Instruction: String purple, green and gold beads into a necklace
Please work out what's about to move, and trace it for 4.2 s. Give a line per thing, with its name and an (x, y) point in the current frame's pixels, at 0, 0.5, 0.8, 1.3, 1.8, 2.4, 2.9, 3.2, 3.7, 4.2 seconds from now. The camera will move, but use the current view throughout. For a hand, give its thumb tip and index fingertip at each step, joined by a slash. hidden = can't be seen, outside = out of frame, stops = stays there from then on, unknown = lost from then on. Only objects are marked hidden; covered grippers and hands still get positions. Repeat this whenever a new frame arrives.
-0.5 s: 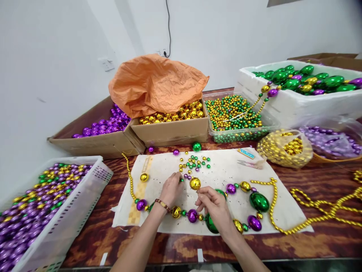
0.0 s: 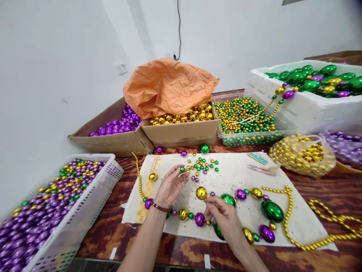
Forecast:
large round gold bead: (201, 193) (200, 195) (199, 196) (195, 193) (191, 190) (195, 180) (196, 183) (197, 183) (196, 189) (195, 189)
small green bead: (182, 169) (180, 169) (179, 169) (180, 172) (183, 178) (191, 171) (191, 174) (192, 174) (190, 180) (189, 180)
large round purple bead: (184, 153) (184, 153) (184, 153) (184, 153) (184, 153) (184, 153) (185, 154) (180, 154) (173, 155) (174, 155)
left hand: (181, 170)/(184, 166) (179, 169)/(181, 166) (178, 169)/(181, 164) (179, 172)/(181, 168) (181, 178)/(185, 174) (180, 157)/(183, 160) (187, 150)/(182, 148) (182, 156)/(180, 150) (169, 155)/(171, 152) (171, 155)/(173, 151)
right hand: (208, 202)/(205, 205) (207, 204)/(203, 206) (207, 204)/(203, 208) (201, 201)/(199, 204) (195, 196)/(194, 200) (198, 186)/(199, 190) (200, 189)/(199, 195) (201, 189)/(201, 195) (201, 196)/(200, 203) (200, 195)/(199, 201)

